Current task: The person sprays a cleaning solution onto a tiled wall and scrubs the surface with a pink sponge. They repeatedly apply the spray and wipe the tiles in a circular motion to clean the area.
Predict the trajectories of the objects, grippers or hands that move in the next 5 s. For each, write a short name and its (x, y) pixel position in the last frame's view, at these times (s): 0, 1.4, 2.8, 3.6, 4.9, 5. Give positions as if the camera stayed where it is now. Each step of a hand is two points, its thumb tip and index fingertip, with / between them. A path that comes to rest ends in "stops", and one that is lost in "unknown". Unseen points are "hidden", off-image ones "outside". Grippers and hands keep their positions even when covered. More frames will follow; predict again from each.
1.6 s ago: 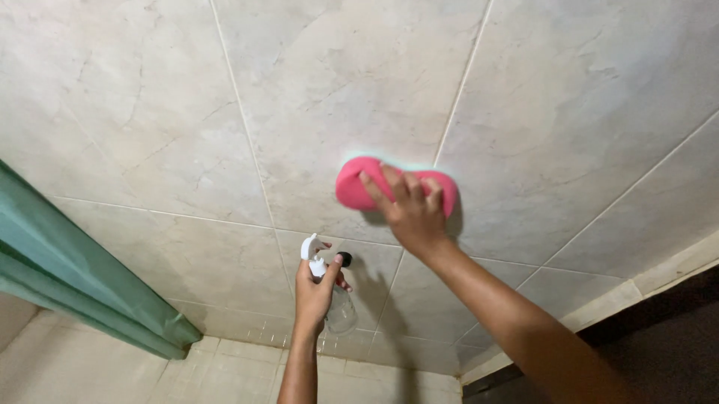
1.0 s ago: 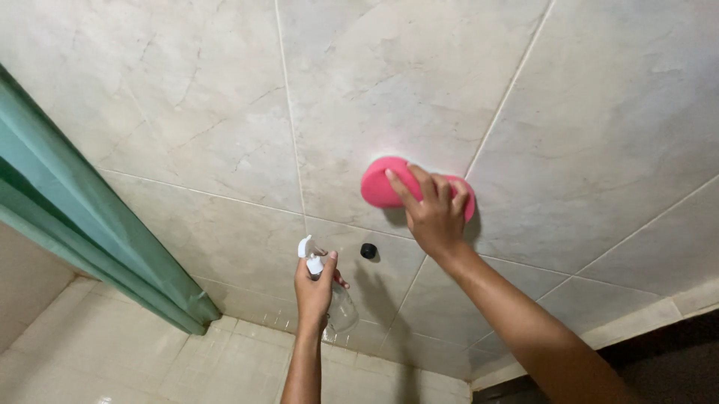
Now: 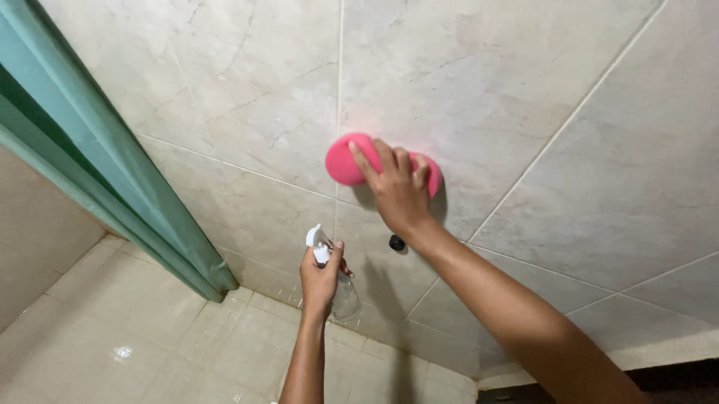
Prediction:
pink and mint sponge: (383, 166) (409, 134) (465, 204) (648, 190) (532, 317) (540, 309)
clear spray bottle with white trigger: (335, 278) (364, 249) (401, 250) (490, 253) (472, 326) (470, 328)
left hand: (340, 243)/(337, 252) (376, 213)/(368, 204) (417, 221)/(410, 213) (518, 232)/(513, 213) (491, 307)/(477, 279) (490, 306)/(476, 282)
right hand: (381, 176)/(355, 146) (401, 147)/(372, 118) (459, 217)/(430, 193) (637, 215)/(642, 169) (519, 332)/(546, 300) (530, 323)/(555, 291)

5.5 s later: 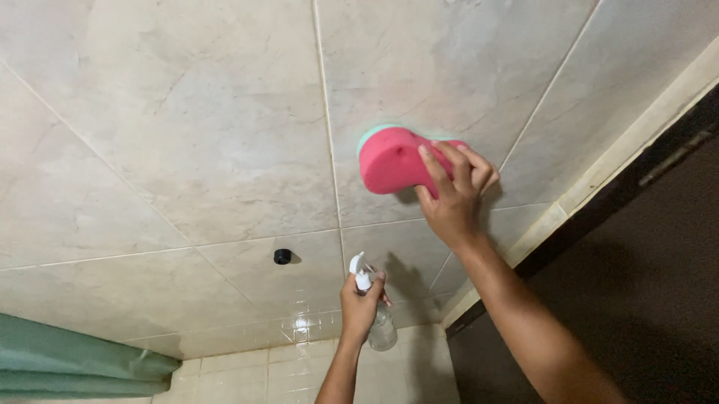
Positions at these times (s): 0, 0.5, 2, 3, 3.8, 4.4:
pink and mint sponge: (419, 163) (408, 248) (471, 240) (448, 222) (405, 239) (369, 222)
clear spray bottle with white trigger: (374, 306) (370, 317) (442, 343) (395, 347) (325, 384) (325, 333)
left hand: (383, 275)/(378, 273) (381, 289)/(374, 279) (453, 315)/(444, 304) (402, 318)/(393, 306) (339, 357)/(335, 343) (331, 304)/(324, 299)
right hand: (422, 180)/(422, 148) (414, 259)/(389, 245) (470, 249)/(464, 231) (446, 236)/(455, 212) (409, 249)/(392, 232) (372, 234)/(360, 214)

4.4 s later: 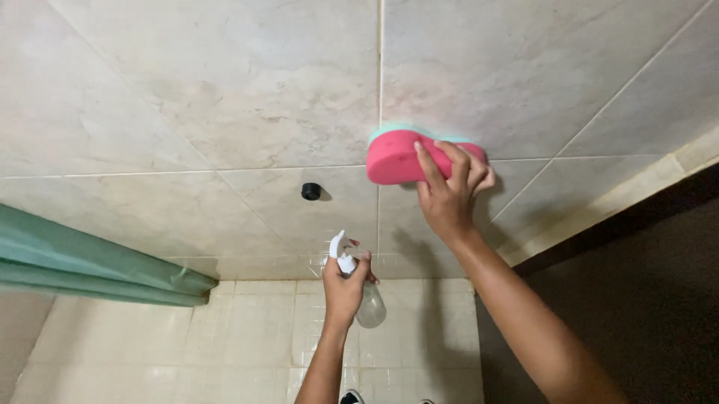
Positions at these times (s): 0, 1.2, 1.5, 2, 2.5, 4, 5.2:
pink and mint sponge: (427, 158) (431, 138) (444, 132) (413, 189) (449, 154) (468, 131) (439, 141)
clear spray bottle with white trigger: (359, 284) (357, 287) (354, 283) (353, 271) (360, 273) (363, 264) (363, 264)
left hand: (368, 253)/(360, 246) (372, 263)/(365, 249) (374, 259)/(366, 245) (371, 248)/(363, 231) (380, 251)/(373, 232) (379, 242)/(372, 222) (378, 240)/(371, 232)
right hand: (427, 175)/(418, 147) (434, 161)/(422, 125) (446, 162)/(435, 117) (414, 207)/(395, 181) (455, 171)/(453, 142) (476, 156)/(472, 124) (445, 163)/(448, 131)

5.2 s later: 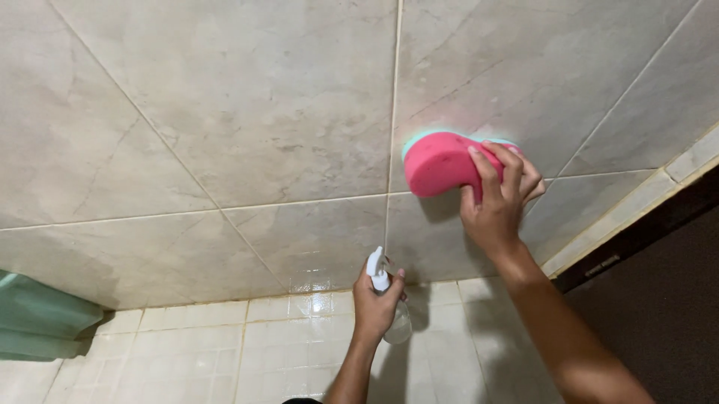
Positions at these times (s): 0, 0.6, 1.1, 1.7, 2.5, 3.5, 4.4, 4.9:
pink and mint sponge: (462, 163) (432, 242) (471, 173) (445, 244) (498, 137) (493, 146) (525, 187) (551, 167)
clear spray bottle with white trigger: (389, 300) (388, 299) (392, 303) (405, 300) (438, 292) (461, 291) (477, 299) (481, 302)
left hand: (403, 272)/(394, 265) (401, 270)/(390, 256) (410, 276)/(402, 274) (420, 272)/(412, 259) (453, 267)/(445, 264) (475, 266)/(464, 250) (499, 277)/(489, 254) (502, 279)/(493, 263)
right hand: (468, 185)/(473, 150) (449, 258)/(418, 241) (483, 190)/(480, 156) (454, 260)/(428, 243) (508, 167)/(517, 122) (505, 176)/(507, 137) (539, 200)/(529, 171) (563, 186)/(573, 148)

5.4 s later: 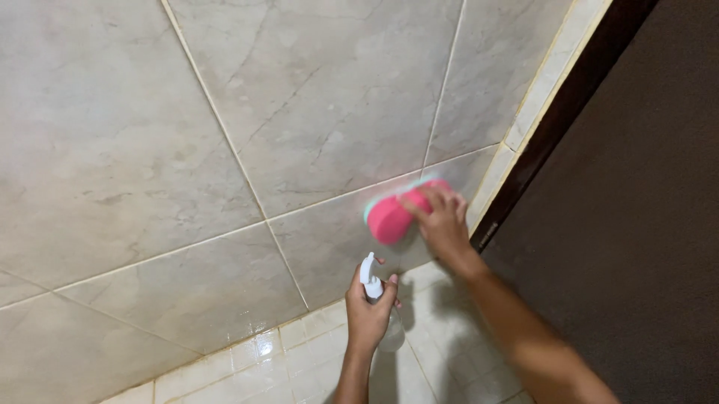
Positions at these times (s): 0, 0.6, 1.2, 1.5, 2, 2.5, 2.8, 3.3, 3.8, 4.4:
pink and mint sponge: (408, 210) (402, 141) (337, 249) (293, 199) (254, 218) (262, 242) (266, 176) (292, 253) (306, 227) (316, 241)
clear spray bottle with white trigger: (382, 305) (324, 304) (289, 316) (271, 324) (239, 343) (213, 363) (245, 353) (264, 348) (286, 346) (290, 342)
left hand: (396, 278)/(384, 262) (322, 270)/(313, 270) (288, 282)/(274, 272) (269, 288)/(255, 280) (240, 307)/(226, 294) (215, 324)/(197, 312) (255, 316)/(243, 304) (276, 311)/(267, 302) (298, 309)/(288, 299) (299, 307)/(291, 303)
right hand: (420, 225)/(396, 203) (412, 160)/(408, 120) (348, 255)/(317, 247) (317, 208)/(290, 181) (273, 235)/(241, 219) (281, 244)/(244, 240) (291, 194)/(261, 166) (311, 262)/(276, 257) (323, 231)/(293, 219) (331, 248)/(301, 241)

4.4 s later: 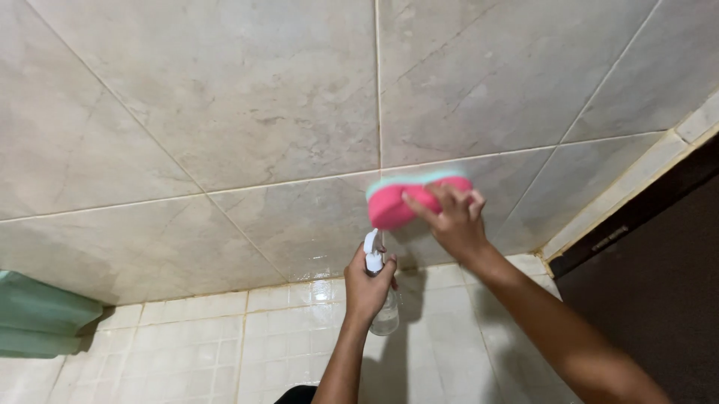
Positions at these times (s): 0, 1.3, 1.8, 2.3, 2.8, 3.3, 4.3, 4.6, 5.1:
pink and mint sponge: (419, 199) (448, 221) (499, 162) (633, 118) (600, 133) (512, 207) (535, 206) (609, 157) (565, 190)
clear spray bottle with white trigger: (380, 286) (388, 287) (403, 287) (453, 291) (475, 282) (452, 284) (472, 289) (476, 287) (479, 293)
left hand: (394, 257)/(385, 251) (403, 260)/(397, 248) (423, 265)/(418, 249) (479, 270)/(473, 245) (495, 260)/(489, 246) (474, 262)/(469, 247) (492, 267)/(486, 250) (496, 268)/(492, 253) (501, 276)/(497, 259)
right hand: (432, 210)/(406, 195) (459, 231)/(429, 219) (507, 180)/(495, 149) (631, 151)/(666, 97) (603, 160)/(631, 112) (520, 223)/(501, 202) (541, 224)/(524, 201) (612, 173)/(608, 144) (576, 207)/(571, 177)

